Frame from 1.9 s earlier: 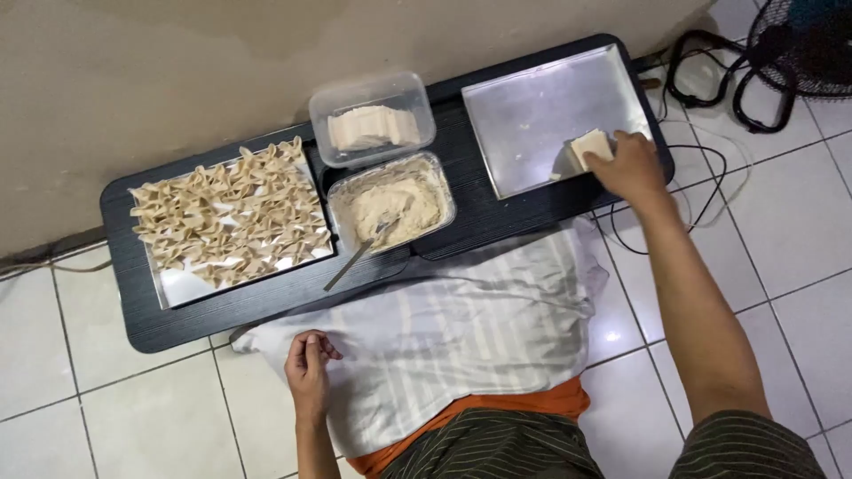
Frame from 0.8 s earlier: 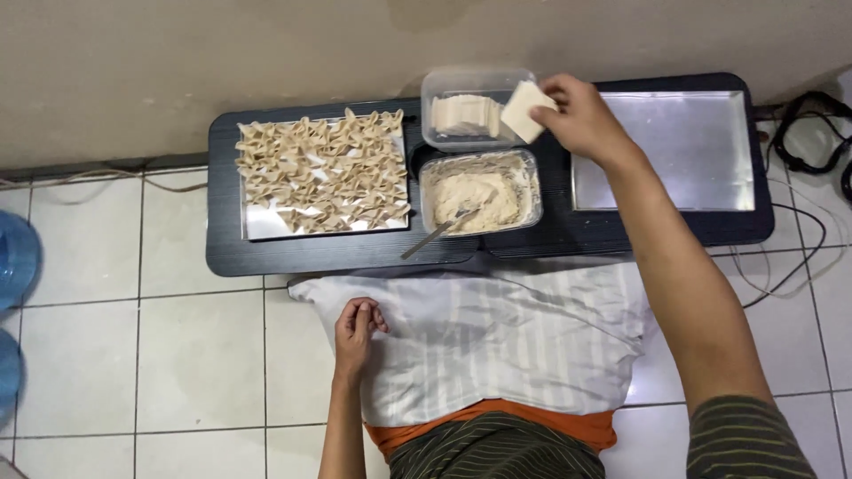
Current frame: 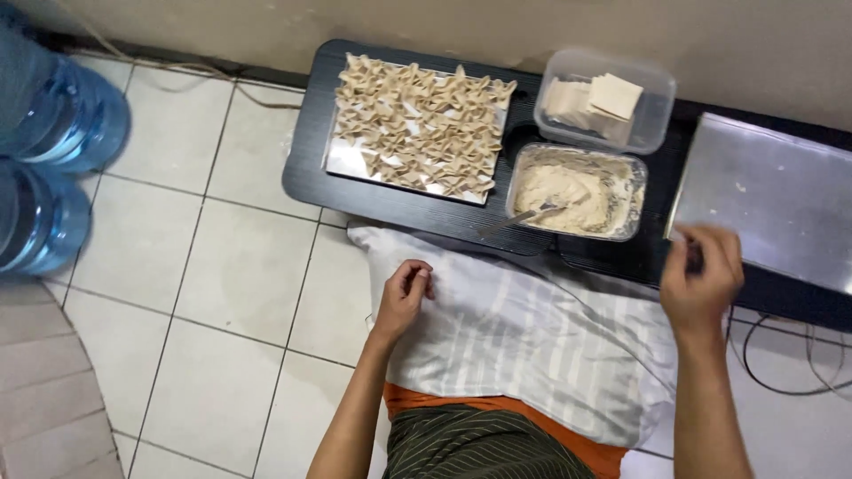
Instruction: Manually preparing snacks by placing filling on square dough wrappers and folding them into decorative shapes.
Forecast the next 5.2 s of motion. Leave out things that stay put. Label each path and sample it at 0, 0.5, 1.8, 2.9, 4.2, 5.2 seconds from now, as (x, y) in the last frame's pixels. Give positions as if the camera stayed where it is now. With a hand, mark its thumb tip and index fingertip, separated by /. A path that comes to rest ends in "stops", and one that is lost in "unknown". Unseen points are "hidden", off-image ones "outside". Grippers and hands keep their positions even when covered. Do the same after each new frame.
single square dough wrapper: hidden hidden hidden hidden (635, 80) (558, 187)
metal fork: (522, 218) (522, 218) (522, 218) (522, 218) hidden (562, 225)
left hand: (425, 274)/(432, 273) (415, 279)/(422, 275) (430, 285)/(437, 282) (532, 320)/(536, 313) (602, 160)/(617, 120) (544, 188)/(558, 190)
right hand: (682, 242)/(679, 230) (688, 271)/(688, 257) (621, 126)/(628, 110) (630, 110)/(633, 107) (658, 80)/(659, 82) (572, 224)/(577, 210)

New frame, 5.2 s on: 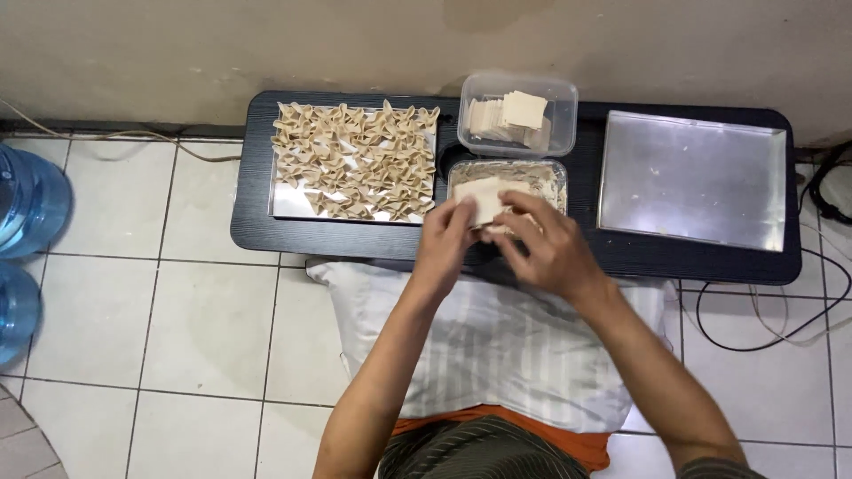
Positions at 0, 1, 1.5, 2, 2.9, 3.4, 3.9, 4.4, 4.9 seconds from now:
single square dough wrapper: (479, 200) (441, 221) (452, 225) (453, 225) (458, 221) (462, 222) (467, 219) (464, 228) (453, 228)
metal fork: (490, 233) (538, 199) (562, 191) (568, 191) (600, 175) (608, 169) (601, 174) (566, 204) (552, 226)
left hand: (469, 202)/(483, 202) (430, 225)/(444, 231) (443, 224)/(458, 240) (446, 224)/(459, 243) (451, 222)/(461, 231) (453, 223)/(463, 222) (452, 220)/(460, 243) (445, 228)/(457, 250) (435, 231)/(445, 256)
right hand: (495, 231)/(497, 218) (536, 194)/(535, 198) (583, 177)/(562, 188) (588, 174)/(569, 188) (629, 160)/(612, 169) (645, 153)/(625, 160) (648, 159)/(628, 164) (602, 193)/(583, 196) (586, 228)/(572, 221)

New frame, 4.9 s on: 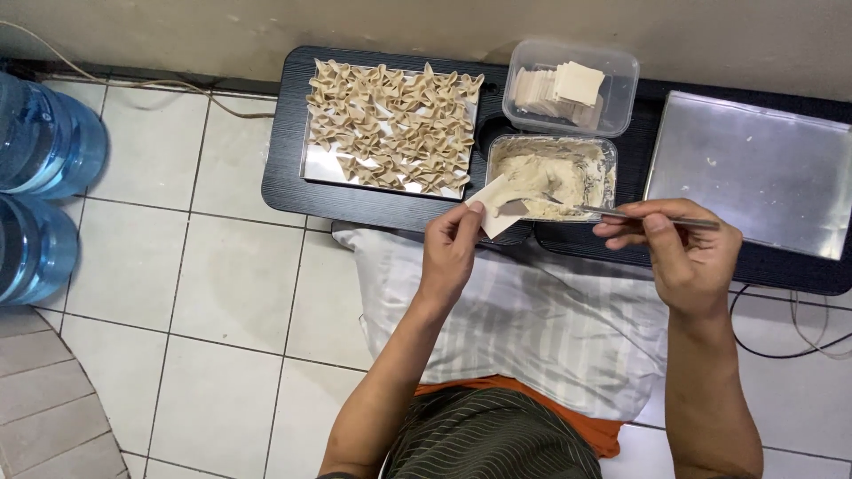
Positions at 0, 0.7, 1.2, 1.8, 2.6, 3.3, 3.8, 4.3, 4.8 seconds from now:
metal fork: (606, 212) (598, 227) (601, 234) (596, 237) (594, 234) (600, 240) (600, 246) (600, 239) (595, 248)
left hand: (477, 208)/(485, 236) (476, 221)/(489, 216) (475, 222)/(493, 234) (470, 222)/(486, 222) (471, 218)/(489, 236) (476, 230)/(496, 229) (466, 220)/(489, 217) (466, 224)/(487, 221) (471, 221)/(492, 213)
right hand: (648, 217)/(631, 209) (637, 235)/(620, 222) (637, 245)/(621, 234) (624, 257)/(618, 235) (632, 238)/(613, 231) (645, 254)/(626, 238) (627, 266)/(616, 255) (633, 257)/(627, 236) (630, 274)/(613, 251)

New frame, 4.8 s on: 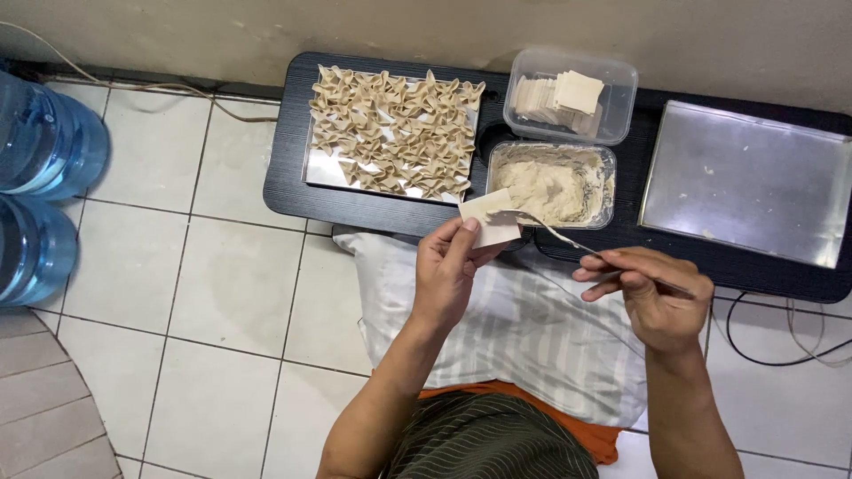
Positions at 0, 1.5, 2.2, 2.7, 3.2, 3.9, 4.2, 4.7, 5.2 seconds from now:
single square dough wrapper: (490, 218) (476, 213) (473, 218) (479, 223) (479, 222) (470, 220) (470, 220) (488, 230) (484, 229)
metal fork: (594, 253) (591, 257) (571, 264) (579, 257) (586, 262) (581, 270) (577, 274) (584, 266) (584, 262)
left hand: (471, 225)/(493, 217) (466, 229)/(490, 224) (461, 223)/(497, 218) (461, 223)/(486, 215) (464, 232)/(487, 227) (455, 229)/(484, 223) (453, 230)/(479, 229) (469, 232)/(485, 224) (465, 235)/(482, 220)
right hand: (629, 279)/(612, 256) (622, 271)/(607, 261) (597, 293)/(592, 269) (621, 272)/(598, 261) (611, 279)/(606, 262) (600, 291)/(592, 279) (597, 300)/(594, 274) (626, 285)/(601, 272) (618, 277)/(600, 266)

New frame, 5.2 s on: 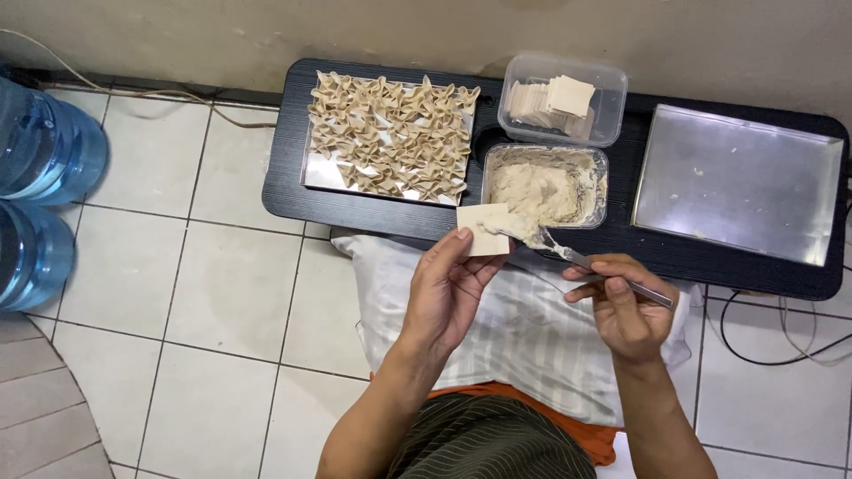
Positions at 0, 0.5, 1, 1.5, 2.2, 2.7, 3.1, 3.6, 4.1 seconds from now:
metal fork: (582, 262) (591, 270) (589, 277) (597, 282) (595, 272) (591, 267) (593, 266) (594, 271) (600, 283)
left hand: (464, 236)/(481, 221) (466, 243)/(487, 230) (464, 245)/(492, 245) (469, 246)/(486, 227) (484, 241)/(504, 236) (478, 235)/(503, 236) (469, 234)/(493, 231) (470, 236)/(496, 235) (479, 246)/(500, 226)
right hand: (615, 276)/(597, 266) (619, 289)/(609, 274) (615, 300)/(606, 287) (616, 300)/(609, 280) (625, 303)/(613, 285) (623, 289)/(608, 269) (620, 288)/(610, 268) (629, 290)/(612, 275) (611, 303)/(610, 280)

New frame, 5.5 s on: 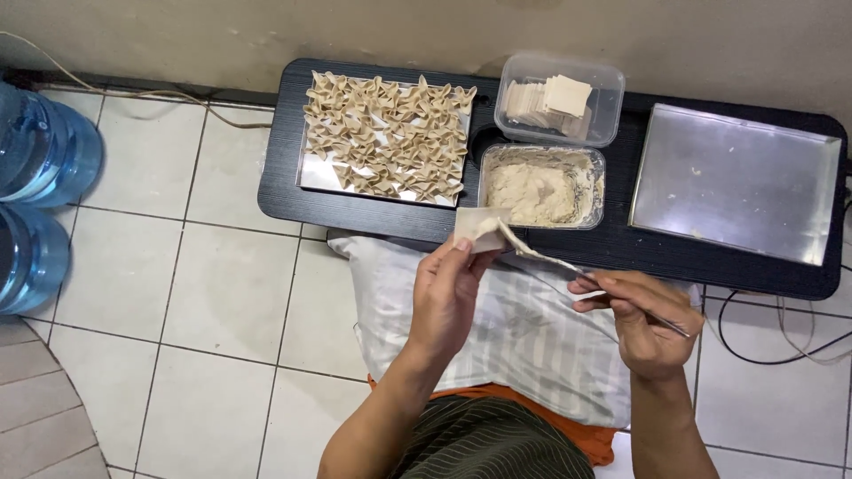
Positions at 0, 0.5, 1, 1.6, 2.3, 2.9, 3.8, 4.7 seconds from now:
metal fork: (590, 278) (589, 280) (596, 282) (577, 280) (592, 283) (590, 294) (592, 295) (590, 303)
left hand: (463, 245)/(493, 231) (463, 241)/(497, 242) (464, 240)/(493, 237) (463, 244)/(490, 245) (460, 244)/(485, 253) (473, 249)/(494, 230) (471, 245)/(495, 247) (474, 245)/(500, 243)
right hand: (615, 300)/(603, 285) (616, 302)/(605, 290) (613, 304)/(605, 278) (593, 312)/(587, 295) (625, 306)/(609, 288) (599, 314)/(595, 301) (605, 317)/(601, 294) (592, 324)/(594, 305)

